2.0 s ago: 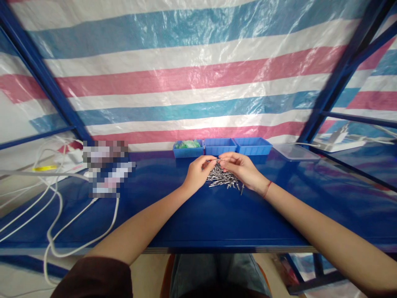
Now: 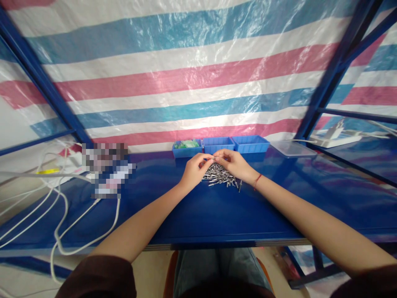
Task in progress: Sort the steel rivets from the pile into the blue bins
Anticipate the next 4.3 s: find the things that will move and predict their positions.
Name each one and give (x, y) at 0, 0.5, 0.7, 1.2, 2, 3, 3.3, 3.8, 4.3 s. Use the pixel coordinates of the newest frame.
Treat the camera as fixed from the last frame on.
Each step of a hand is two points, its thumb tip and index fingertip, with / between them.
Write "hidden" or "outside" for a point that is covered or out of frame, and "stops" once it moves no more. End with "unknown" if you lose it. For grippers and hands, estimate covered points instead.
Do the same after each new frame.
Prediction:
steel rivet: (214, 157) (211, 151) (218, 135) hidden hidden hidden hidden hidden hidden
steel rivet: hidden hidden hidden hidden (213, 156) (213, 155) (220, 138) hidden hidden
left hand: (212, 161)/(213, 159) (206, 156)/(208, 152) (198, 155)/(202, 152) (206, 165)/(208, 164) (212, 159)/(211, 152) (210, 157)/(212, 156) (198, 157)/(202, 155) (201, 159)/(206, 157) (208, 157)/(209, 159)
right hand: (214, 158)/(213, 157) (215, 149)/(215, 152) (218, 137)/(216, 137) (222, 156)/(220, 157) (211, 160)/(211, 164) (217, 155)/(219, 160) (219, 136)/(223, 139) (220, 159)/(222, 164) (223, 160)/(223, 166)

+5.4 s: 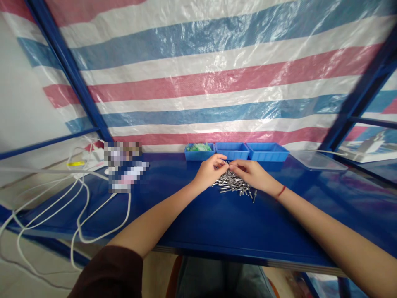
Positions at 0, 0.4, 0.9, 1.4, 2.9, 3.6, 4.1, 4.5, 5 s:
steel rivet: (228, 163) (230, 161) (230, 159) (236, 150) hidden hidden hidden hidden hidden
steel rivet: hidden hidden hidden hidden (222, 163) (228, 160) (229, 163) (234, 139) hidden
left hand: (228, 166)/(228, 159) (230, 163)/(230, 161) (226, 161)/(228, 159) (214, 153)/(217, 153) (218, 164)/(221, 164) (228, 158)/(229, 159) (228, 163)/(228, 166) (208, 161)/(210, 164) (208, 181)/(212, 182)
right hand: (230, 167)/(230, 173) (228, 165)/(228, 170) (231, 161)/(232, 159) (236, 147)/(239, 152) (226, 169)/(224, 171) (227, 161)/(227, 168) (231, 162)/(234, 164) (233, 138)/(234, 141) (230, 166)/(227, 168)

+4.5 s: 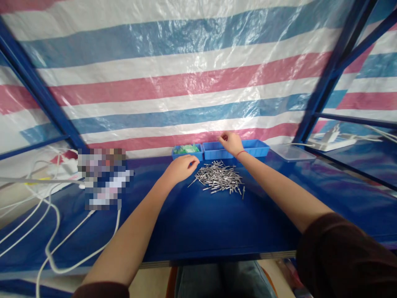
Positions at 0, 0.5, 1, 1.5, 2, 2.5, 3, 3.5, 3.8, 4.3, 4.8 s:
steel rivet: hidden hidden (201, 166) (215, 161) (215, 159) hidden hidden hidden hidden hidden hidden
steel rivet: hidden hidden hidden hidden hidden hidden hidden hidden hidden (209, 171) (217, 168)
left hand: (196, 163)/(199, 166) (198, 183)/(202, 184) (199, 167)/(199, 170) (214, 159)/(214, 161) (214, 160)/(215, 160) (199, 171)/(201, 172) (202, 184)/(204, 184) (197, 184)/(204, 183) (204, 185)/(203, 185) (208, 169)/(208, 172) (215, 167)/(215, 169)
right hand: (219, 138)/(220, 141) (218, 166)/(215, 169) (214, 170)/(212, 173) (214, 161)/(213, 172) (216, 162)/(215, 165) (219, 146)/(218, 145) (222, 162)/(219, 159) (223, 168)/(219, 167) (221, 170)/(217, 172) (213, 176)/(214, 178) (214, 170)/(214, 178)

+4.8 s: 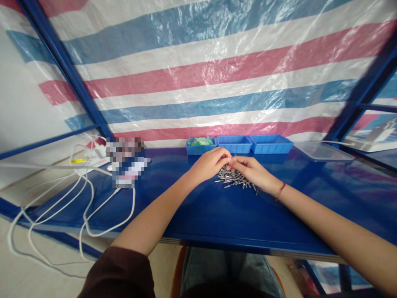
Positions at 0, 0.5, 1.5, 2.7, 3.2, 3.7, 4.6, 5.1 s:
steel rivet: hidden hidden hidden (234, 157) (232, 152) (240, 140) hidden hidden
left hand: (229, 159)/(229, 161) (227, 160)/(227, 165) (218, 167)/(223, 168) (235, 158)/(233, 159) (229, 152)/(232, 152) (217, 146)/(219, 148) (220, 165)/(220, 167) (228, 160)/(227, 162)
right hand: (228, 162)/(227, 170) (231, 162)/(231, 167) (237, 157)/(235, 151) (229, 162)/(229, 166) (235, 155)/(234, 154) (241, 138)/(241, 146) (238, 157)/(236, 159) (229, 163)/(228, 168)

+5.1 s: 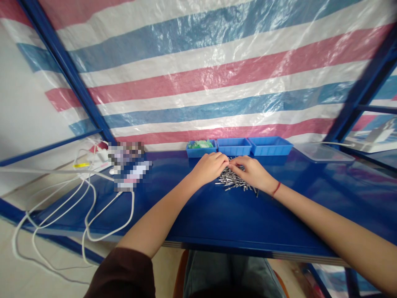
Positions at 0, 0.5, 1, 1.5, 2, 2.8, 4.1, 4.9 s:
steel rivet: (229, 163) (231, 157) (231, 159) (232, 135) hidden hidden hidden hidden
left hand: (228, 162)/(228, 164) (230, 156)/(230, 156) (230, 158)/(232, 162) (214, 157)/(216, 157) (223, 170)/(225, 168) (227, 159)/(229, 160) (228, 158)/(229, 160) (212, 162)/(219, 163)
right hand: (229, 165)/(229, 171) (231, 158)/(228, 164) (233, 161)/(235, 165) (234, 135)/(232, 136) (237, 155)/(234, 153) (230, 165)/(228, 167) (231, 158)/(232, 158) (234, 141)/(232, 141)

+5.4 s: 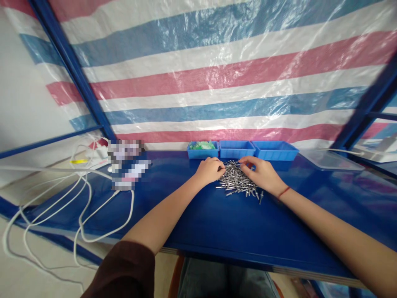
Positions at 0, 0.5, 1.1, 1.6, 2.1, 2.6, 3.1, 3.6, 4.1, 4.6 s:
steel rivet: hidden (232, 166) (239, 165) (232, 156) hidden hidden hidden hidden hidden hidden
left hand: (225, 169)/(224, 171) (231, 166)/(229, 168) (237, 165)/(238, 167) (229, 161)/(228, 156) (219, 166)/(222, 166) (224, 172)/(222, 174) (225, 164)/(225, 165) (227, 163)/(226, 159) (226, 160)/(228, 158) (222, 159)/(224, 161)
right hand: (243, 165)/(238, 164) (235, 173)/(231, 169) (236, 169)/(233, 170) (238, 156)/(239, 158) (237, 144)/(237, 145) (238, 157)/(235, 160) (230, 162)/(227, 168) (227, 165)/(226, 172) (229, 159)/(230, 160) (229, 160)/(229, 159)

